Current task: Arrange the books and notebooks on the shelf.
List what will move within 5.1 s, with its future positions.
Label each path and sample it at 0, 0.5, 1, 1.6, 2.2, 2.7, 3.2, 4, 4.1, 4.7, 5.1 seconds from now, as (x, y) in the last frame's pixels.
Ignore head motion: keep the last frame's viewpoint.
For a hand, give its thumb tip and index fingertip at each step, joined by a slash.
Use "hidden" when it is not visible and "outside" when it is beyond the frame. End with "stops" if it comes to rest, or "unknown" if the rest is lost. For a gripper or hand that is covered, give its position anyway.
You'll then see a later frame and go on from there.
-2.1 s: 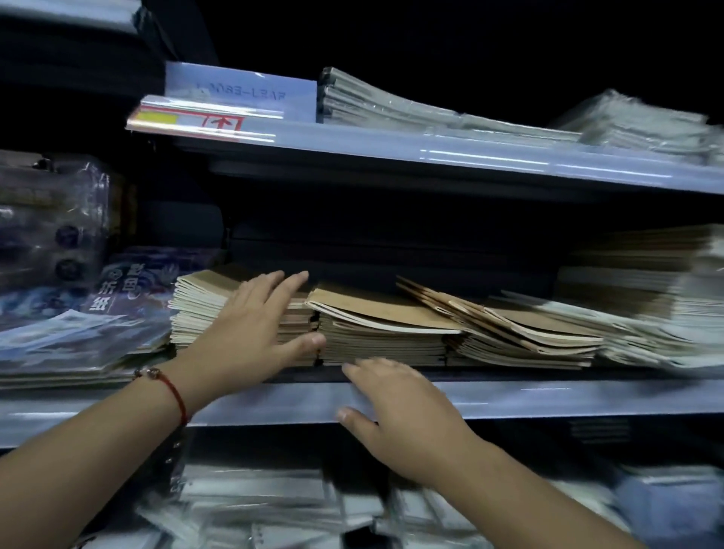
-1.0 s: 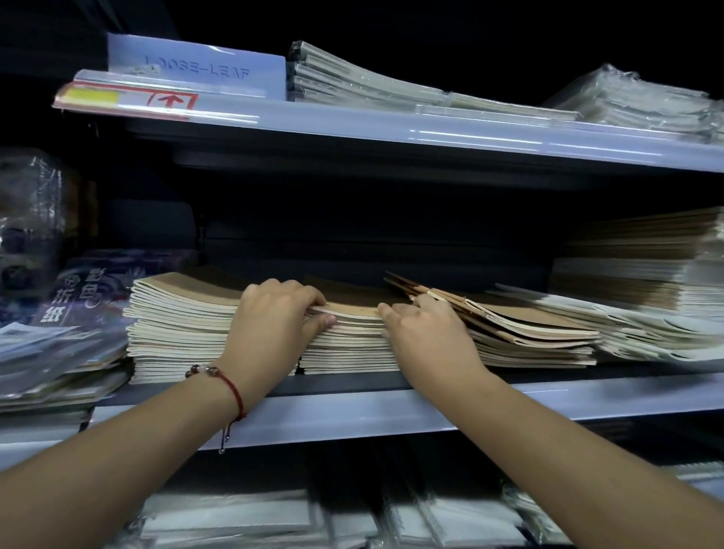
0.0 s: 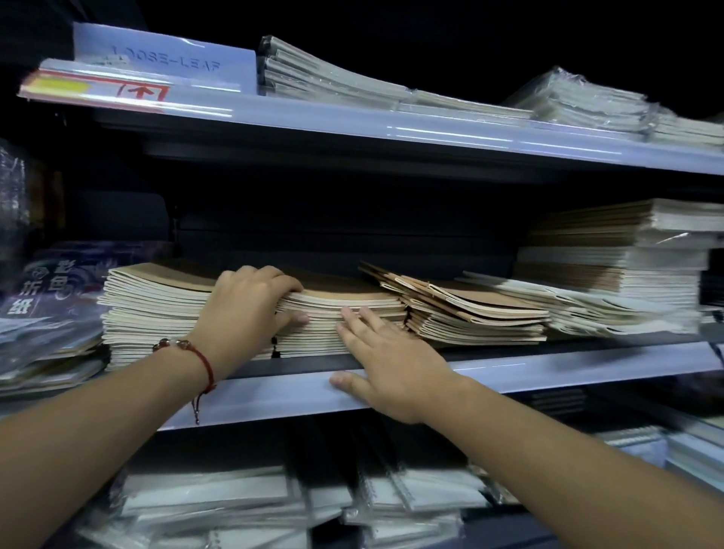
stack of kraft-cover notebooks: (337, 315) (335, 311) (309, 315) stops
stack of curled kraft-cover notebooks: (469, 310) (469, 310) (469, 310) (467, 310) (481, 313) (483, 313) (497, 315) (460, 315) (461, 313) (456, 314) (454, 308)
left hand: (310, 317)/(299, 288) (309, 343)/(297, 296) (491, 338)/(425, 248) (455, 310)/(417, 270) (442, 296)/(399, 270) (451, 314)/(430, 287) (476, 325)/(472, 268) (449, 328)/(439, 289) (454, 327)/(440, 289) (420, 302)/(405, 280) (450, 297)/(416, 257)
right hand: (332, 370)/(336, 316) (327, 385)/(336, 329) (528, 333)/(526, 297) (507, 321)/(497, 296) (572, 337)/(557, 311) (533, 333)/(531, 316) (522, 336)/(529, 287) (470, 326)/(475, 281) (472, 326)/(477, 284) (493, 318)/(483, 298) (480, 317)/(474, 290)

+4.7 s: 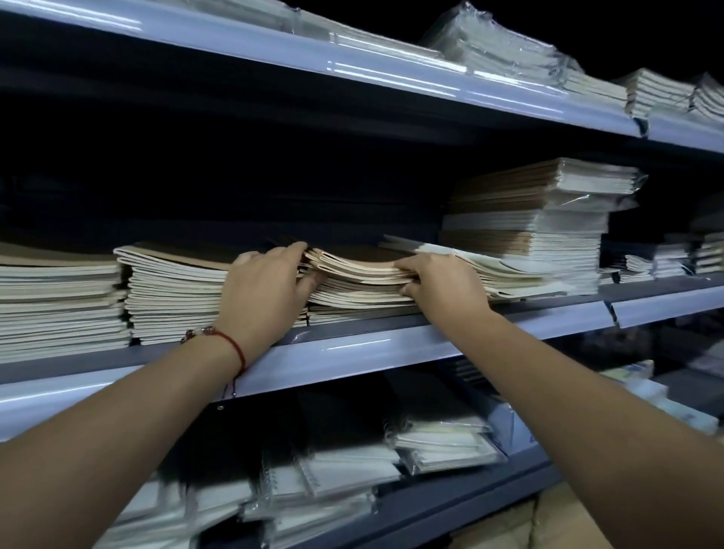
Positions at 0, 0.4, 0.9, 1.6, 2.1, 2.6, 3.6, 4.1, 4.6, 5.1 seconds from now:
stack of curled kraft-cover notebooks: (360, 283) (355, 276) (372, 282) (413, 280) (405, 278) stops
left hand: (319, 271)/(305, 248) (347, 263)/(311, 220) (320, 262)/(309, 241) (394, 288)/(369, 261) (528, 282)/(454, 228) (516, 285)/(465, 232) (471, 289)/(446, 241) (469, 259)/(439, 240) (472, 275)/(440, 247) (464, 261)/(437, 242)
right hand: (402, 286)/(393, 266) (387, 285)/(384, 257) (422, 307)/(428, 272) (472, 345)/(445, 310) (559, 284)/(547, 247) (549, 289)/(528, 257) (522, 283)/(505, 255) (531, 264)/(531, 269) (524, 278)/(520, 264) (521, 267)/(524, 266)

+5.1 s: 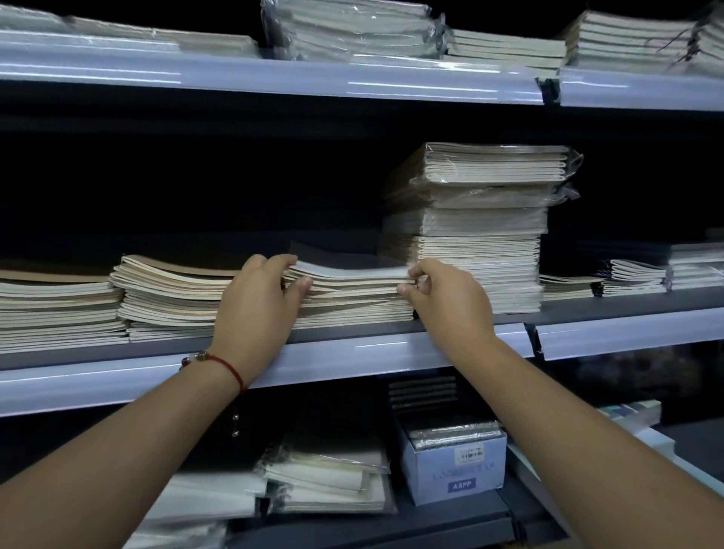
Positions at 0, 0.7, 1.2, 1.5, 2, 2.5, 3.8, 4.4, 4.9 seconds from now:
stack of curled kraft-cover notebooks: (172, 298) (217, 295) (200, 290) (202, 296) (201, 294) (206, 298) stops
left hand: (309, 273)/(290, 251) (234, 286)/(219, 239) (145, 267)/(105, 246) (135, 270)/(135, 253) (176, 323)/(144, 255) (185, 301)/(144, 247) (143, 270)/(122, 252) (163, 296)/(128, 258) (161, 545)/(150, 493)
right hand: (401, 279)/(410, 277) (393, 292)/(398, 271) (229, 306)/(247, 282) (255, 299)/(269, 294) (251, 315)/(272, 293) (253, 307)/(271, 293) (256, 280)/(249, 267) (263, 301)/(256, 266) (279, 535)/(269, 505)

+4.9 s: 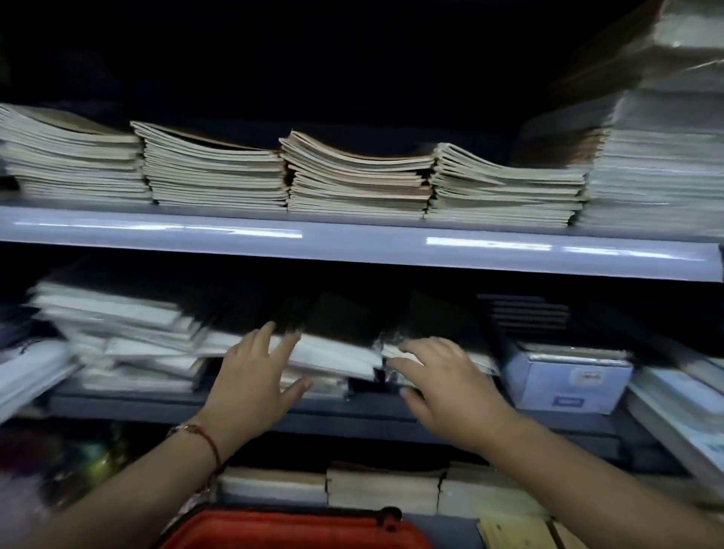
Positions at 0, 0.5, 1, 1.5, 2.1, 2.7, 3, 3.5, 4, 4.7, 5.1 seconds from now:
stack of wrapped cream-paged notebooks: (443, 337) (443, 337) (451, 352) (466, 354) (457, 347) (448, 348) (446, 346) (451, 353) (452, 353) (448, 347) (452, 346)
left hand: (308, 381)/(293, 345) (351, 368)/(312, 333) (433, 381)/(392, 354) (438, 367)/(402, 354) (414, 348)/(384, 354) (428, 389)/(387, 361) (425, 371)/(391, 368) (434, 381)/(399, 353) (433, 389)/(402, 349) (428, 355)/(401, 347) (436, 354)/(398, 326)
right hand: (408, 395)/(396, 372) (425, 400)/(407, 343) (474, 376)/(491, 348) (472, 373)/(491, 361) (464, 372)/(483, 358) (455, 379)/(479, 362) (464, 376)/(483, 361) (473, 375)/(491, 351) (495, 365)/(500, 356) (474, 371)/(497, 356) (478, 370)/(505, 349)

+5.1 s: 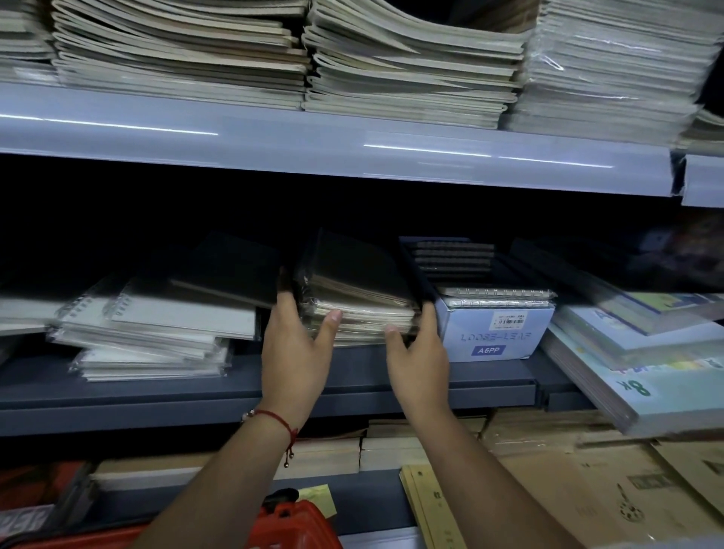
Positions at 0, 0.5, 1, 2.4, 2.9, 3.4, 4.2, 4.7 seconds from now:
stack of small white spiral notebooks: (161, 319) (161, 319) (161, 319) (145, 318) (124, 323) (148, 325) (157, 326) (175, 322)
left hand: (340, 308)/(293, 276) (335, 310)/(315, 296) (335, 308)/(313, 297) (137, 330)/(132, 307) (126, 330)/(124, 287) (115, 319)/(115, 287) (130, 348)/(99, 327) (161, 360)/(123, 331)
right hand: (393, 323)/(424, 297) (400, 323)/(424, 300) (397, 323)/(427, 299) (187, 324)/(220, 301) (168, 355)/(179, 316) (200, 328)/(250, 297) (230, 316)/(259, 295) (222, 322)/(269, 295)

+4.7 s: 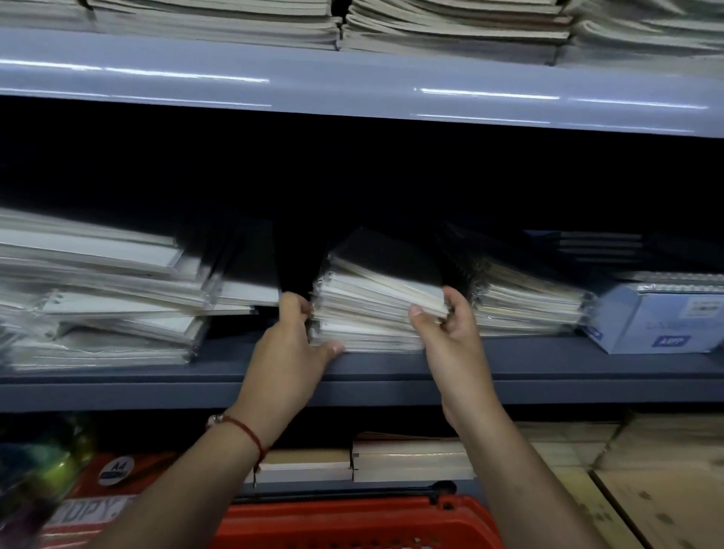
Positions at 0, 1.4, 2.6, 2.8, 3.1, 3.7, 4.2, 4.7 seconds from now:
stack of large wrapped white notebooks: (119, 289) (119, 289) (119, 289) (119, 289) (119, 289) (119, 289) (119, 289) (139, 283)
left hand: (343, 341)/(311, 311) (364, 306)/(333, 276) (365, 323)/(332, 278) (355, 320)/(327, 279) (364, 301)/(334, 281) (347, 299)/(329, 273) outside (8, 312)/(2, 259)
right hand: (416, 302)/(444, 278) (431, 299)/(440, 278) (427, 316)/(446, 285) (426, 316)/(444, 286) (430, 296)/(443, 284) (424, 298)/(443, 281) (234, 267)/(288, 253) (179, 258)/(226, 274)

